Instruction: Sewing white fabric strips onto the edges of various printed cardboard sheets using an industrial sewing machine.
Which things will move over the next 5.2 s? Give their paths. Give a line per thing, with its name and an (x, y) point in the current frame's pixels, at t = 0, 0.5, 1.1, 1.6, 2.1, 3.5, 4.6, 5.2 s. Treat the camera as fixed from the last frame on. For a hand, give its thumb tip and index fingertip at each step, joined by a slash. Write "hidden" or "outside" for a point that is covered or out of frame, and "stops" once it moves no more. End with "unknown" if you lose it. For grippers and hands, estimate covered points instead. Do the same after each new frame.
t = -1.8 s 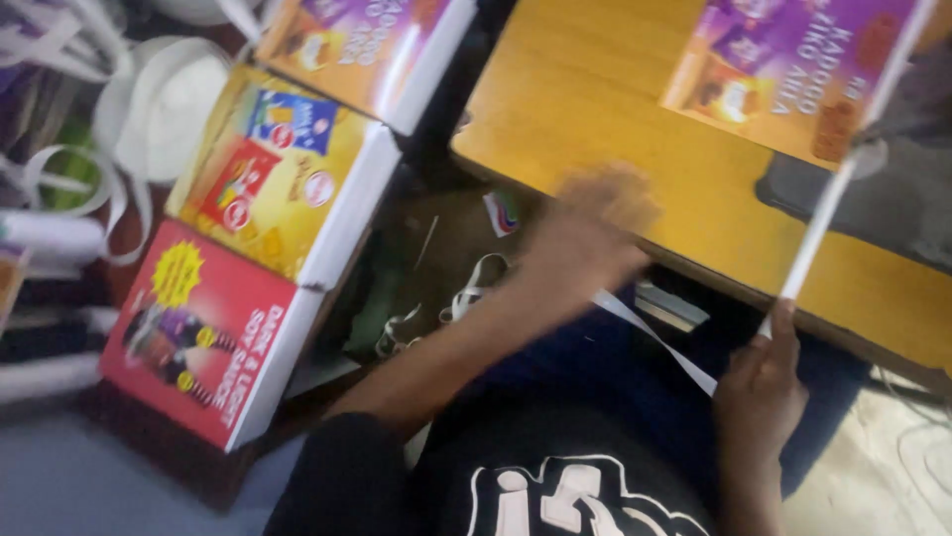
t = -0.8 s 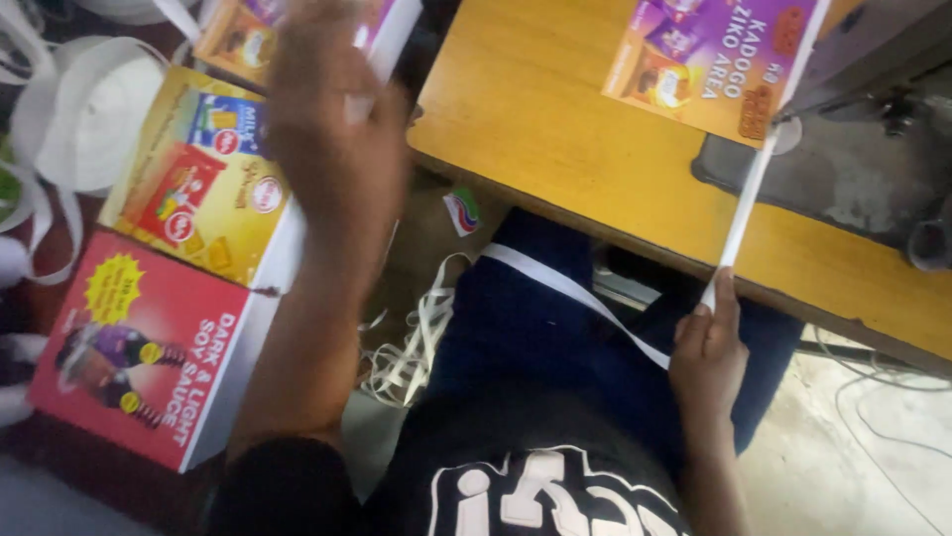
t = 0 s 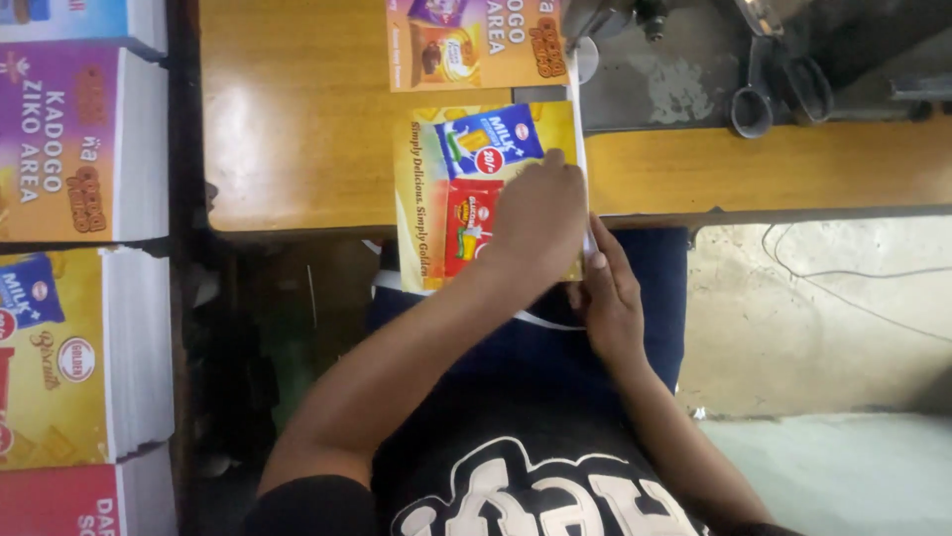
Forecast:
white fabric strip: (585, 186) (581, 188) (579, 191) (577, 177) (575, 148) (574, 178) (570, 111) (574, 177)
purple and orange printed sheet: (476, 33) (476, 33) (476, 33) (476, 33) (477, 12) hidden hidden hidden
yellow biscuit advert sheet: (488, 194) (485, 194) (483, 197) (480, 189) (478, 159) (475, 111) (473, 30) (470, 38)
left hand: (563, 204)/(566, 194) (567, 188)/(570, 165) (569, 183)/(582, 153) (590, 195)/(578, 154) (581, 161)/(574, 121) (580, 194)/(576, 167) (538, 101)/(561, 95) (558, 117)/(577, 105)
right hand: (596, 255)/(588, 217) (582, 265)/(584, 221) (581, 266)/(581, 223) (579, 261)/(577, 221) (582, 235)/(582, 198) (581, 248)/(572, 203) (578, 142)/(572, 109) (591, 218)/(579, 175)

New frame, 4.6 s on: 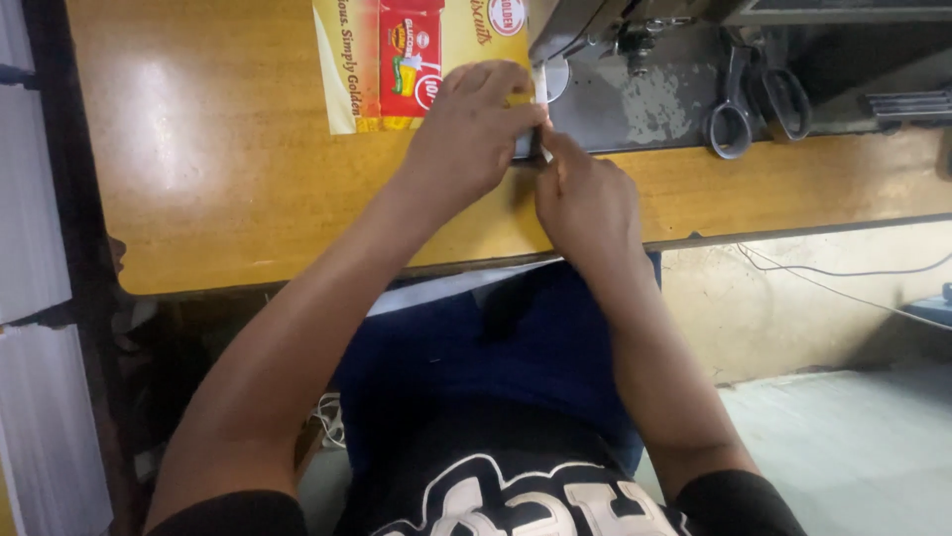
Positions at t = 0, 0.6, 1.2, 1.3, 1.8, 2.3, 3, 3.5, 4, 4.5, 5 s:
white fabric strip: (544, 137) (552, 216) (551, 221) (554, 225) (552, 235) (551, 223) (549, 187) (558, 193) (553, 255) (544, 228) (551, 202)
yellow biscuit advert sheet: (428, 45) (426, 59) (426, 77) (426, 77) (426, 77) (426, 77) (424, 48) (414, 13) stops
red soy sauce advert sheet: outside outside outside outside outside outside outside outside outside outside (392, 229)
left hand: (508, 128)/(534, 121) (532, 148)/(552, 132) (563, 169)/(550, 139) (562, 171)/(548, 140) (561, 219)/(551, 180) (565, 237)/(551, 202) (552, 195)/(543, 166) (505, 265)/(497, 232) outside outside (505, 158)/(505, 157)
right hand: (555, 172)/(545, 131) (574, 268)/(557, 213) (572, 304)/(564, 249) (565, 302)/(565, 251) (563, 322)/(558, 266) (558, 310)/(551, 259) (561, 279)/(556, 227) (561, 281)/(549, 252) (560, 305)/(555, 256) (558, 305)/(560, 258) (557, 292)/(560, 237)

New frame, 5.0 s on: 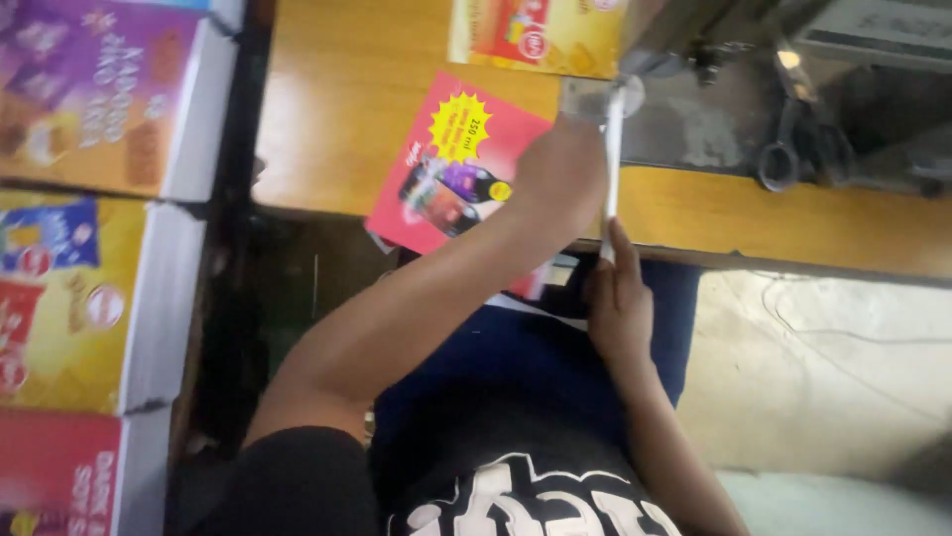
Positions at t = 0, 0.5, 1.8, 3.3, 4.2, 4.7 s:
white fabric strip: (611, 186) (615, 216) (614, 214) (611, 199) stops
yellow biscuit advert sheet: (535, 27) (535, 27) (535, 27) (522, 63) hidden hidden
red soy sauce advert sheet: (476, 182) (525, 164) (523, 175) (524, 165) (529, 130) (528, 126)
left hand: (578, 145)/(577, 147) (530, 287)/(568, 195) (598, 202)/(599, 157) (615, 212)/(612, 157) (615, 176)/(614, 134) (607, 229)/(608, 208)
right hand: (604, 265)/(613, 220) (617, 261)/(624, 219) (612, 257)/(616, 222) (605, 284)/(611, 239) (609, 266)/(613, 222) (606, 276)/(608, 233)

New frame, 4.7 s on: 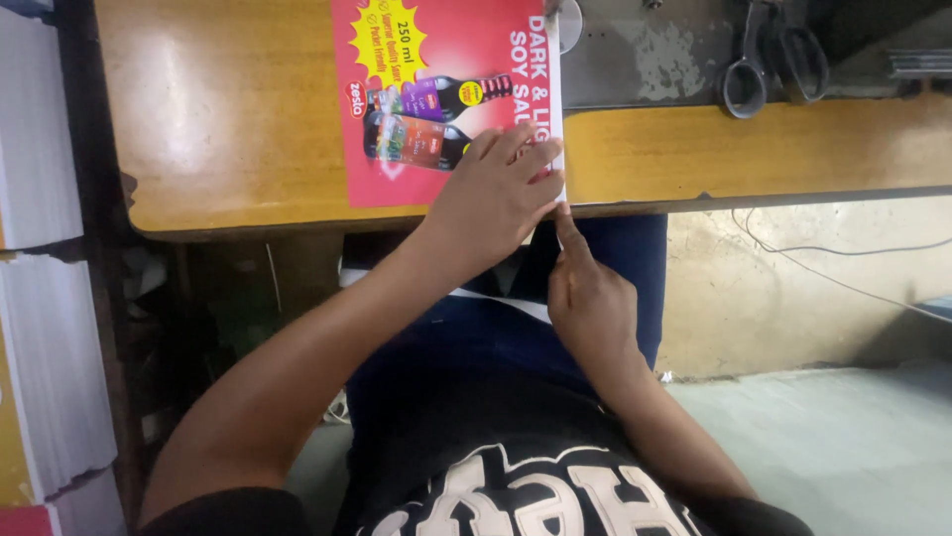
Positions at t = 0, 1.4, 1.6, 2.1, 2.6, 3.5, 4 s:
white fabric strip: (561, 179) (555, 82) (561, 99) (558, 175) stops
red soy sauce advert sheet: (449, 98) outside outside (438, 21) (442, 24) outside outside
left hand: (562, 204)/(560, 179) (513, 78)/(546, 71) (533, 94)/(552, 92) (571, 133)/(557, 105) (569, 188)/(562, 143) (567, 161)/(562, 125) (574, 223)/(565, 191)
right hand: (566, 261)/(562, 211) (566, 137)/(558, 98) (568, 142)/(560, 103) (567, 266)/(565, 211) (565, 268)/(562, 215) (568, 254)/(570, 207) (568, 272)/(563, 230)

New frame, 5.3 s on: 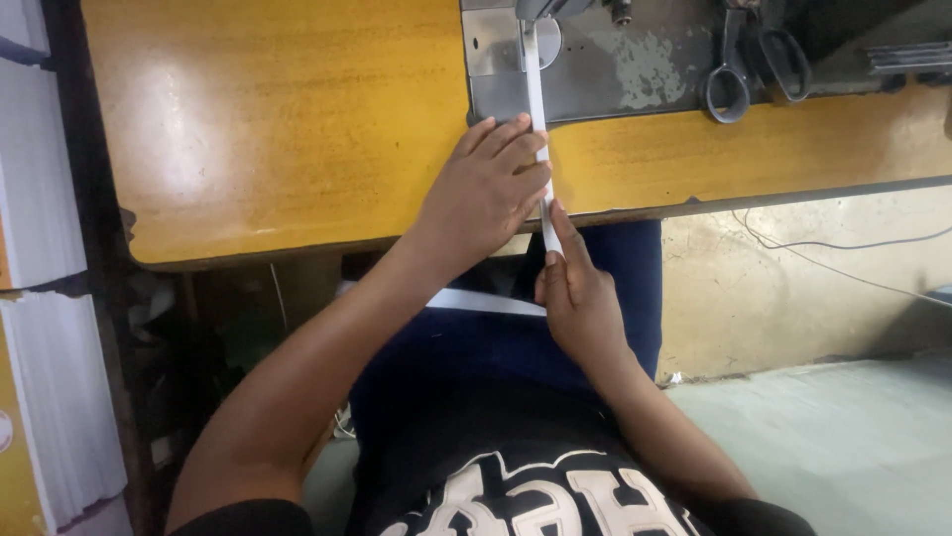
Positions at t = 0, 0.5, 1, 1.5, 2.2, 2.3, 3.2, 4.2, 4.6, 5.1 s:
white fabric strip: (547, 191) (547, 174) (543, 140) (540, 111) (551, 171) (550, 171) (550, 192) (549, 156) (542, 147) (542, 108)
left hand: (552, 190)/(551, 172) (542, 186)/(550, 170) (526, 138)/(544, 126) (520, 112)/(540, 91) (536, 134)/(549, 114) (535, 131)/(549, 114) (558, 211)/(546, 178) (560, 169)/(545, 125) outside outside
right hand: (556, 259)/(555, 203) (555, 255)/(550, 199) (559, 203)/(547, 153) (551, 170)/(544, 122) (568, 262)/(556, 205) (570, 264)/(553, 206) (557, 284)/(553, 232) (554, 249)/(547, 194) (720, 152)/(723, 127) (736, 95)/(746, 97)

